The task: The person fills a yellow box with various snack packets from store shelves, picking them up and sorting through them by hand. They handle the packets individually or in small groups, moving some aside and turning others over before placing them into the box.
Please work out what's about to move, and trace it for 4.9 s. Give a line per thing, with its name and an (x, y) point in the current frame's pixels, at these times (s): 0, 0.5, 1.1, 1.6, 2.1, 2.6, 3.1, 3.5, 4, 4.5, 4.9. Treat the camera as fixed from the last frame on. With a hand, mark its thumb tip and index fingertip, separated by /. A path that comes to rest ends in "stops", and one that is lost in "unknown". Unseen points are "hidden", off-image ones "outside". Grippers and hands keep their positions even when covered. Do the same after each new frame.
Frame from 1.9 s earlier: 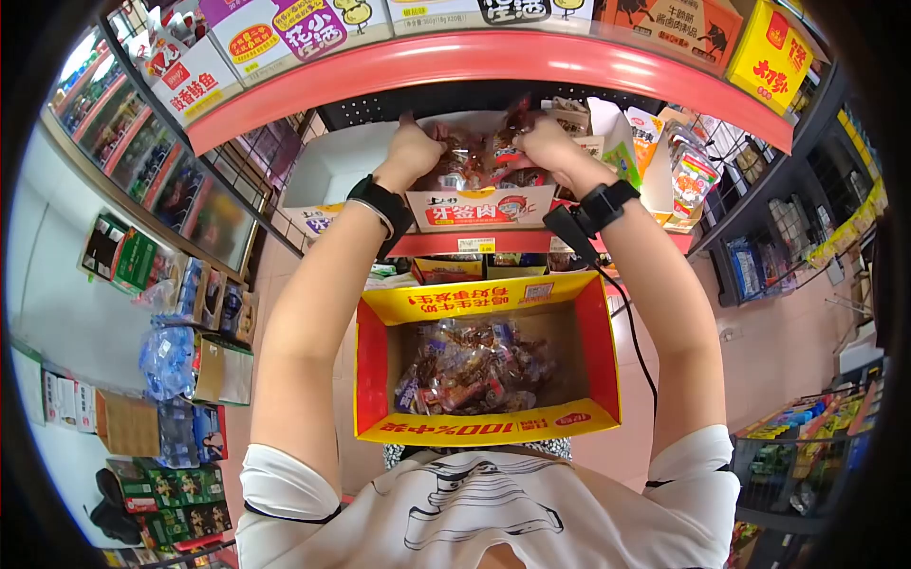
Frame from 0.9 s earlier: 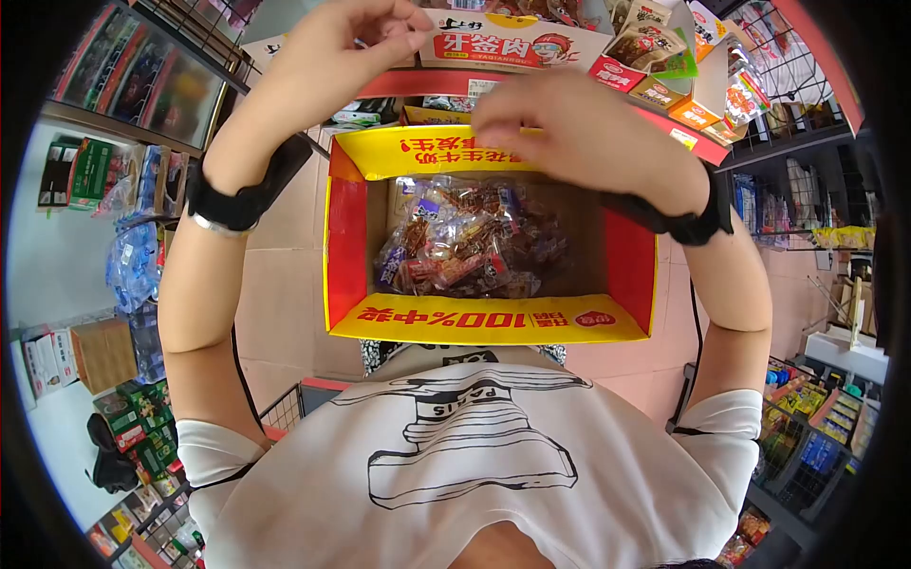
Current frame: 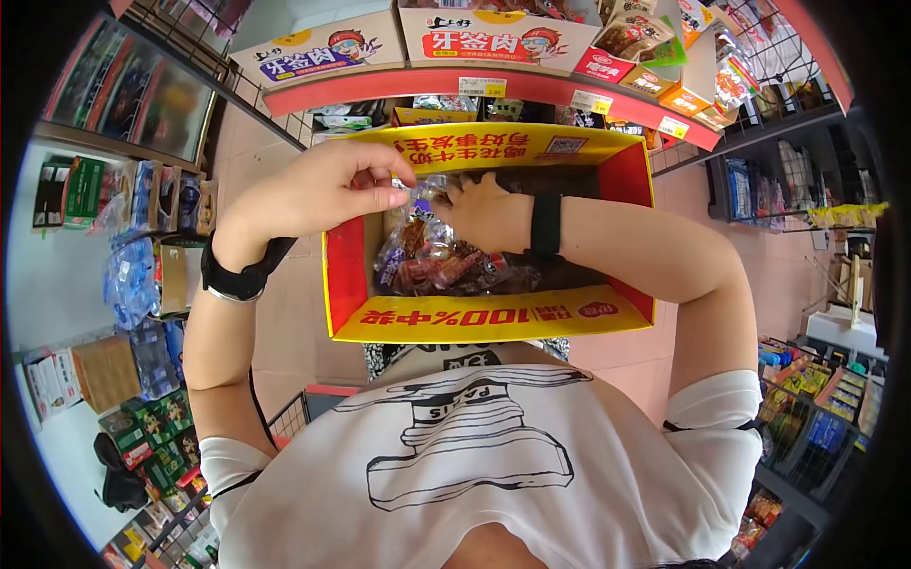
red-label meat snack packet: hidden hidden (472, 74) (449, 34) outside outside stops
purple-label meat snack packets: hidden (425, 198) (432, 95) (410, 70) (346, 46) outside (297, 24) (309, 25) stops
left hand: (402, 199)/(406, 186) (396, 200)/(401, 188) (357, 82)/(386, 93) (382, 62)/(384, 60) (272, 25)/(276, 24) outside (278, 15)/outside (401, 90)/(412, 79) (423, 220)/(427, 208) (398, 235)/(399, 230) (406, 235)/(408, 222)
right hand: (477, 238)/(441, 202) (469, 234)/(447, 217) (505, 119)/(461, 104) (455, 80)/(439, 55) outside (508, 5)/outside (507, 110)/(503, 93) (494, 232)/(495, 215) (492, 223)/(485, 219) (506, 228)/(506, 225) (497, 259)/(474, 206)

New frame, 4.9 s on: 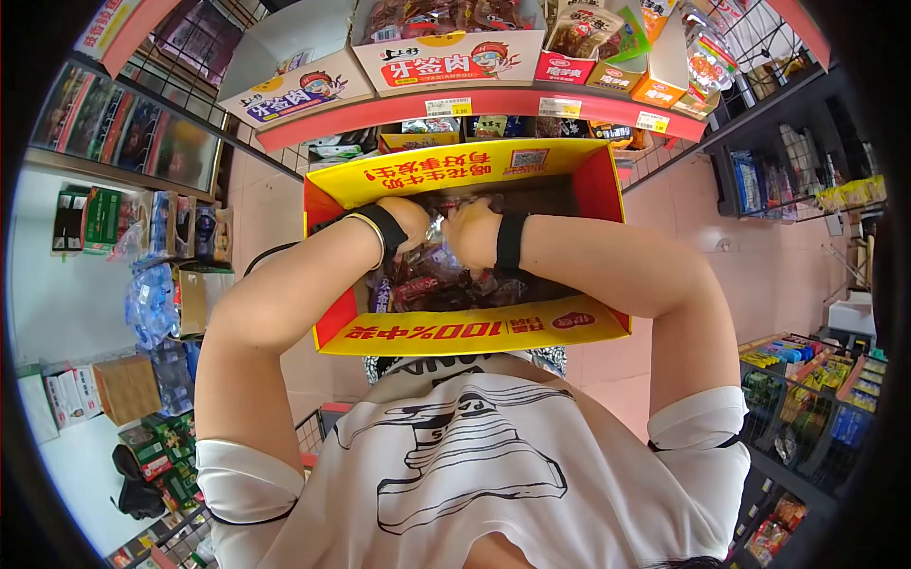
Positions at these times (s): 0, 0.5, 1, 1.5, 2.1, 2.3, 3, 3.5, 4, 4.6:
fanned bunch of purple snack packets: hidden (408, 260) (372, 193) (315, 156) (325, 131) (264, 114) (213, 141) (216, 134) (218, 89) (263, 48)
bunch of purple snack packets: hidden (463, 256) (456, 213) (485, 114) (445, 54) (411, 13) (290, 36) (302, 51) hidden hidden
left hand: (392, 255)/(395, 243) (405, 244)/(405, 240) (348, 184)/(349, 164) (278, 163)/(288, 143) (283, 143)/(298, 127) (229, 138)/(246, 120) (189, 173)/(197, 159) (192, 165)/(199, 150) (201, 106)/(212, 94) (250, 63)/(239, 57)
right hand: (479, 274)/(456, 224) (486, 244)/(480, 236) (497, 222)/(489, 216) (521, 110)/(501, 77) (476, 41)/(457, 21) outside (299, 18)/(309, 16) (305, 19)/(311, 5) (211, 86)/(245, 72) (285, 13)/outside

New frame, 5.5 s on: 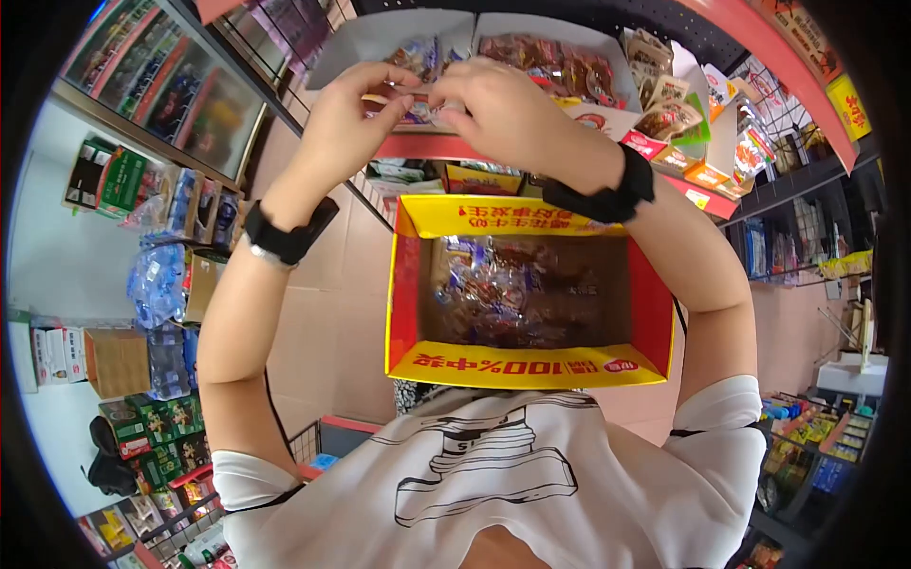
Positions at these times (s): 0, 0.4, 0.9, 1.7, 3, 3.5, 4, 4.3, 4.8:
purple-label meat snack packet: hidden hidden hidden hidden (426, 196) (451, 177) (432, 143) (413, 132) (333, 52)
purple-label meat snack packets: hidden hidden hidden hidden (529, 246) (504, 195) (485, 175) (479, 161) (519, 108)
left hand: (407, 99)/(412, 84) (455, 244)/(466, 227) (458, 256)/(469, 240) (455, 255)/(463, 240) (377, 128)/(429, 154) (487, 202)/(466, 130) (450, 179)/(450, 150) (432, 166)/(435, 151) (337, 50)/(344, 50)
right hand: (444, 110)/(448, 108) (536, 294)/(535, 291) (487, 296)/(458, 261) (478, 298)/(452, 265) (507, 245)/(479, 211) (482, 133)/(463, 121) (497, 172)/(482, 114) (494, 162)/(492, 120) (551, 94)/(551, 84)

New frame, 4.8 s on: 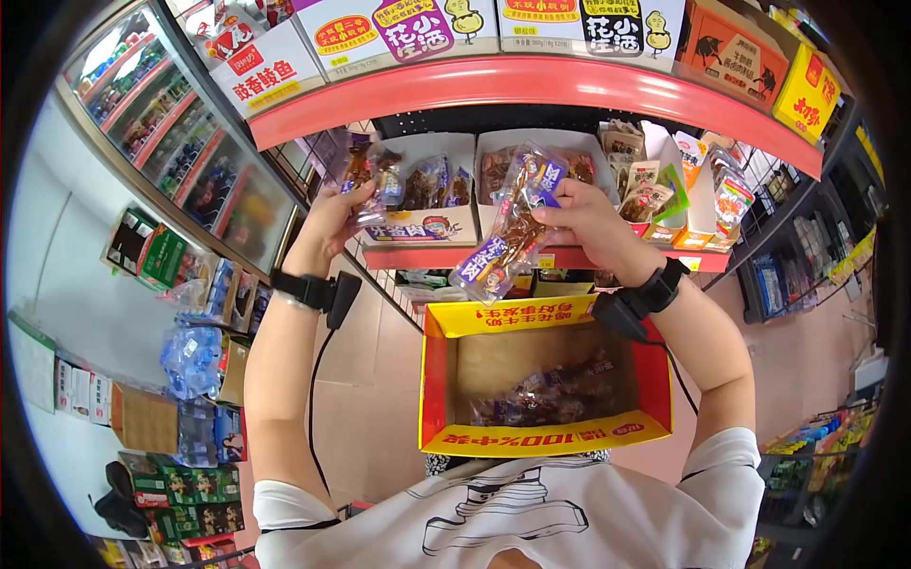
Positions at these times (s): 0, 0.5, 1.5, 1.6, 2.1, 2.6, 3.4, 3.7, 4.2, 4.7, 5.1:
purple-label meat snack packet: (363, 178) (385, 181) (392, 185) stops
purple-label meat snack packets: (512, 225) (497, 201) (430, 182) (424, 170) (428, 184) (440, 202) (440, 202) (440, 202) (440, 202) hidden hidden
purple-label meat snack packets: hidden hidden hidden hidden hidden hidden hidden hidden (503, 380) (476, 284) (468, 272)
purple-label meat snack packet: hidden hidden hidden hidden hidden hidden hidden hidden (468, 370) (457, 245) (437, 231)
left hand: (368, 180)/(372, 179) (376, 184)/(359, 163) (406, 197)/(402, 178) (402, 193)/(395, 170) (403, 197)/(398, 173) (480, 344)/(494, 320) (474, 360)/(486, 337) (470, 354)/(485, 334) (452, 283)/(469, 279) (438, 255)/(473, 244) (450, 255)/(457, 230)
right hand: (535, 210)/(536, 199) (524, 179)/(525, 166) (434, 155)/(436, 139) (439, 128)/(437, 118) (452, 171)/(445, 158) (532, 384)/(533, 382) (522, 413)/(512, 403) (516, 423)/(502, 413) (517, 390)/(490, 359) (467, 240)/(453, 215) (459, 246)/(472, 212)

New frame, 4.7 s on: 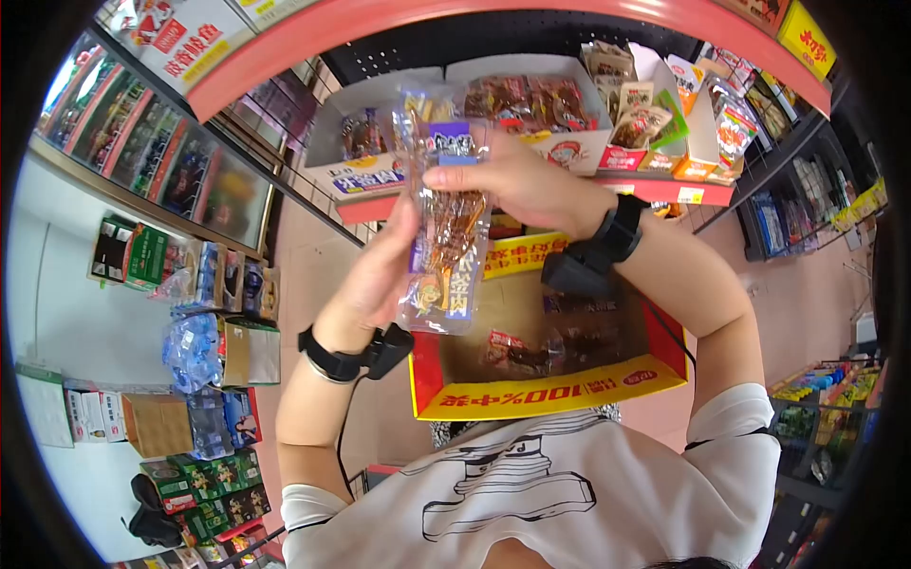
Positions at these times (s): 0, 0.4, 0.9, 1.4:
purple-label meat snack packets: (451, 228) (442, 215) (436, 216) (415, 122)
purple-label meat snack packet: (423, 185) (401, 172) (398, 179) (335, 120)
left hand: (401, 199)/(445, 183) (417, 197)/(426, 169) (375, 192)/(421, 186) (323, 129)/(326, 119)
right hand: (431, 176)/(415, 151) (427, 186)/(441, 146) (429, 169)/(443, 153) (430, 64)/(439, 70)

